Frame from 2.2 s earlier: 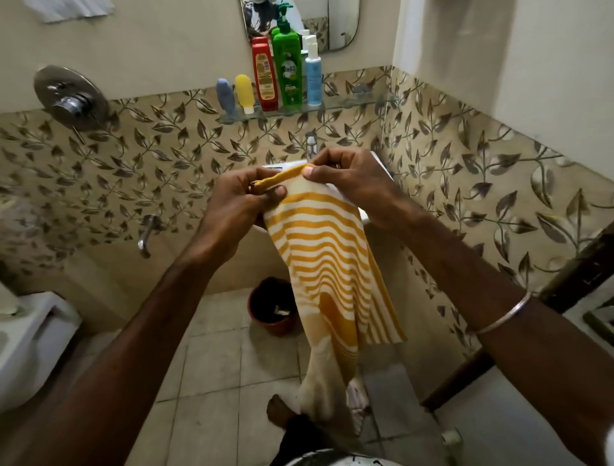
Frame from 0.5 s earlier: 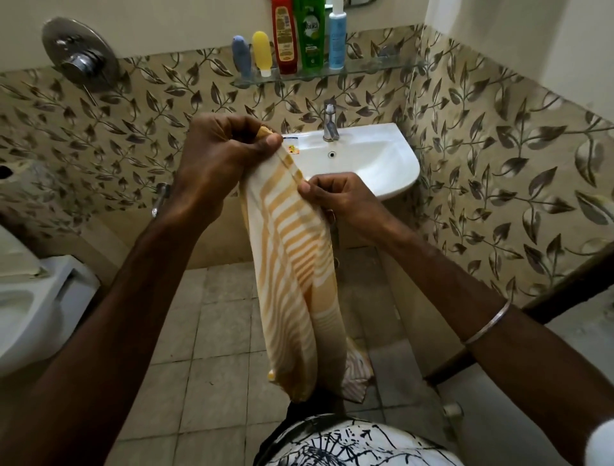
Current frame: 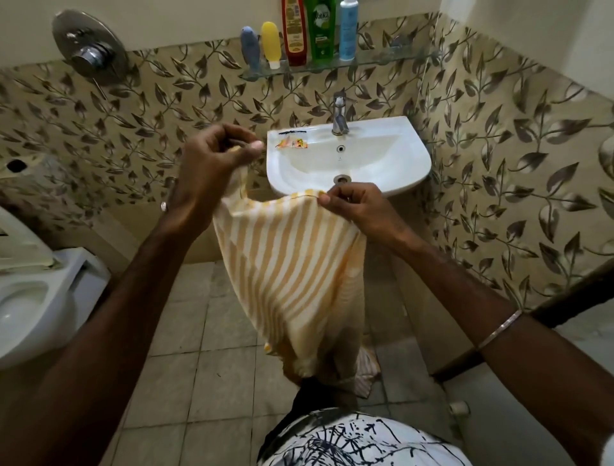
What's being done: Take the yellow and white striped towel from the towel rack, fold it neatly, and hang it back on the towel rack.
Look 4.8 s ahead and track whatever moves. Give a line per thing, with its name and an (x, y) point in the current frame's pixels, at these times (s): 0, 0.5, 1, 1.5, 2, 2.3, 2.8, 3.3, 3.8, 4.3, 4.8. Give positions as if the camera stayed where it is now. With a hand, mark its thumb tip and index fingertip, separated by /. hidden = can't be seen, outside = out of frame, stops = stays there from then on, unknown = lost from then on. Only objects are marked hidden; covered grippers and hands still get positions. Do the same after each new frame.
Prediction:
yellow and white striped towel: (302, 279) (315, 270) (330, 331) (333, 336) (344, 347) (337, 334) (338, 351) (320, 331) (333, 337) (332, 338) (324, 329)
left hand: (259, 144)/(256, 137) (290, 177)/(294, 176) (342, 291)/(330, 251) (329, 292)/(329, 286) (352, 319)/(348, 290) (334, 290)/(329, 284) (345, 321)/(341, 280) (305, 278)/(298, 268) (334, 293)/(332, 282) (336, 308)/(331, 267) (305, 271)/(302, 263)
right hand: (321, 197)/(321, 209) (328, 217)/(336, 235) (323, 268)/(326, 275) (348, 313)/(351, 319) (334, 300)/(333, 301) (344, 298)/(349, 308) (330, 299)/(332, 302) (349, 301)/(353, 308) (339, 292)/(341, 298) (340, 292)/(341, 296) (355, 290)/(359, 300)

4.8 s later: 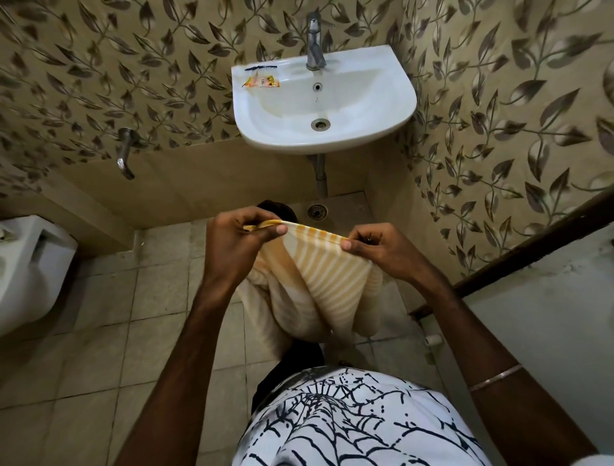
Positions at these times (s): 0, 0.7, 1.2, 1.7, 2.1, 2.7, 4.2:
yellow and white striped towel: (309, 285) (317, 287) (318, 296) (315, 291) (322, 291) (333, 289) (333, 281)
left hand: (285, 226)/(281, 217) (301, 235)/(297, 229) (325, 254)/(324, 236) (308, 250)/(301, 217) (313, 239)/(309, 230) (325, 238)/(322, 229) (317, 227)/(312, 218)
right hand: (340, 243)/(344, 253) (340, 246)/(341, 251) (323, 244)/(322, 247) (330, 245)/(331, 248) (335, 244)/(336, 245) (343, 242)/(341, 241) (369, 236)/(367, 235)

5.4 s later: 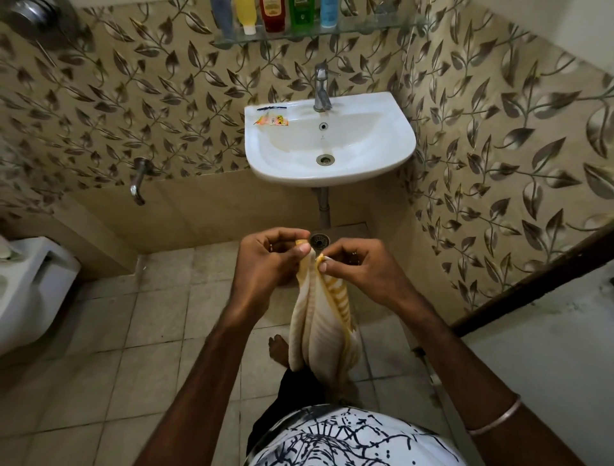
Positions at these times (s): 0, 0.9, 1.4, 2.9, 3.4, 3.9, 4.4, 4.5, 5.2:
yellow and white striped towel: (323, 322) (322, 325) (322, 321) (321, 306) (316, 301) (307, 301) (308, 297) (310, 296) (328, 311)
left hand: (305, 246)/(307, 234) (315, 254)/(319, 239) (310, 252)/(314, 229) (290, 237)/(292, 229) (278, 227)/(280, 217) (261, 218)/(262, 206) (239, 215)/(241, 204) (236, 213)/(243, 208) (326, 254)/(325, 244)
right hand: (323, 265)/(320, 259) (312, 261)/(324, 251) (317, 258)/(319, 253) (330, 256)/(325, 257) (330, 261)/(324, 261) (329, 251)/(327, 259) (340, 262)/(339, 260) (338, 258)/(339, 258) (338, 253)/(337, 256)

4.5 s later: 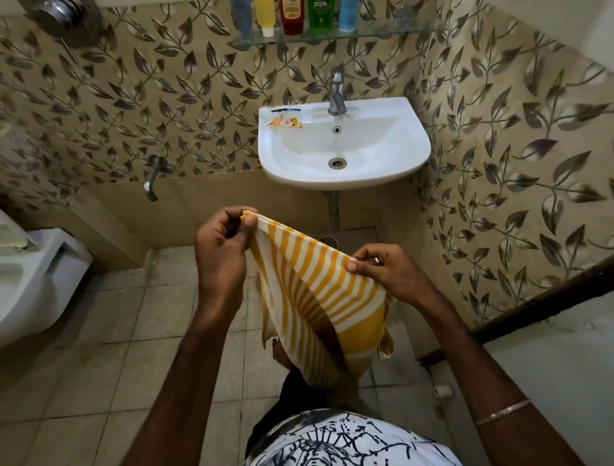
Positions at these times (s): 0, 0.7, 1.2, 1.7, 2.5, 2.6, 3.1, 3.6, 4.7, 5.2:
yellow and white striped towel: (319, 303) (336, 319) (327, 315) (332, 327) (322, 319) (321, 319) (332, 331) (336, 322) (337, 330) (320, 323)
left hand: (248, 217)/(256, 211) (337, 262)/(336, 251) (303, 248)/(302, 238) (349, 293)/(346, 243) (307, 252)/(302, 246) (301, 253)/(296, 246) (342, 283)/(339, 267) (322, 263)/(317, 254) (336, 272)/(336, 263) (317, 263)/(315, 255)
right hand: (349, 265)/(349, 265) (349, 260)/(347, 263) (354, 272)/(351, 273) (338, 273)/(337, 269) (353, 275)/(347, 274) (350, 280)/(347, 272) (343, 280)/(339, 273) (364, 271)/(357, 275) (360, 282)/(350, 291) (359, 290)/(348, 280)

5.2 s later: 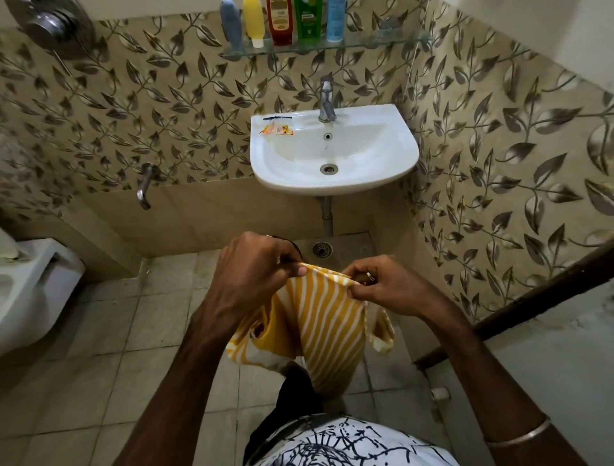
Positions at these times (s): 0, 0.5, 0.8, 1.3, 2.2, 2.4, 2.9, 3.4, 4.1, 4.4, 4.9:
yellow and white striped towel: (309, 325) (292, 317) (290, 317) (303, 337) (297, 302) (297, 301) (302, 304) (295, 317) (304, 329) (319, 317) (321, 306)
left hand: (305, 265)/(303, 257) (291, 261)/(289, 256) (276, 259)/(274, 253) (326, 304)/(325, 249) (284, 256)/(283, 247) (273, 254)/(272, 247) (286, 255)/(284, 249) (218, 189)/(229, 215) (286, 208)/(286, 237) (301, 250)/(300, 235) (311, 232)/(316, 217)
right hand: (348, 291)/(337, 282) (337, 279)/(327, 274) (338, 277)/(329, 271) (322, 283)/(316, 277) (373, 267)/(368, 270) (386, 263)/(373, 256) (375, 258)/(378, 255) (360, 314)/(344, 315) (293, 280)/(291, 270) (324, 252)/(323, 248) (326, 240)/(328, 244)

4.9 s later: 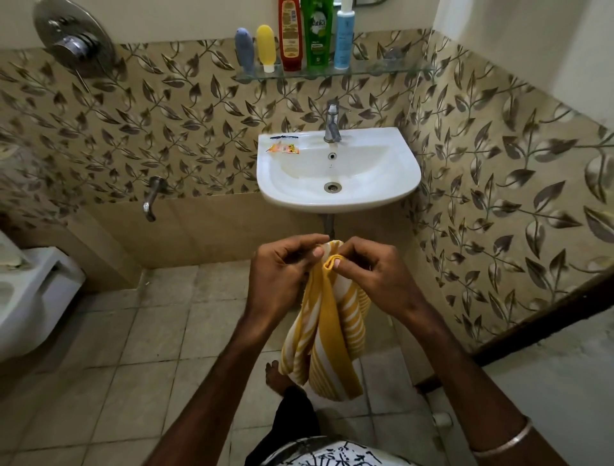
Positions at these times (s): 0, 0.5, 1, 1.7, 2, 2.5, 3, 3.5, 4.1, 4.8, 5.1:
yellow and white striped towel: (326, 325) (319, 336) (320, 337) (299, 297) (292, 294) (302, 296) (325, 286) (304, 308) (310, 306) (327, 301) (335, 313)
left hand: (318, 251)/(323, 236) (335, 272)/(325, 242) (308, 252)/(314, 240) (258, 218)/(263, 204) (233, 214)/(236, 198) (225, 226)/(224, 205) (227, 229)/(229, 218) (232, 222)/(232, 211) (245, 238)/(244, 226) (329, 263)/(323, 249) (341, 286)/(332, 256)
right hand: (332, 259)/(334, 263) (327, 253)/(325, 258) (326, 262)/(322, 259) (339, 301)/(352, 316) (352, 303)/(354, 308) (394, 248)/(397, 232) (400, 247)/(402, 238) (384, 294)/(337, 267) (366, 289)/(331, 221) (323, 233)/(328, 240) (327, 223)/(329, 246)

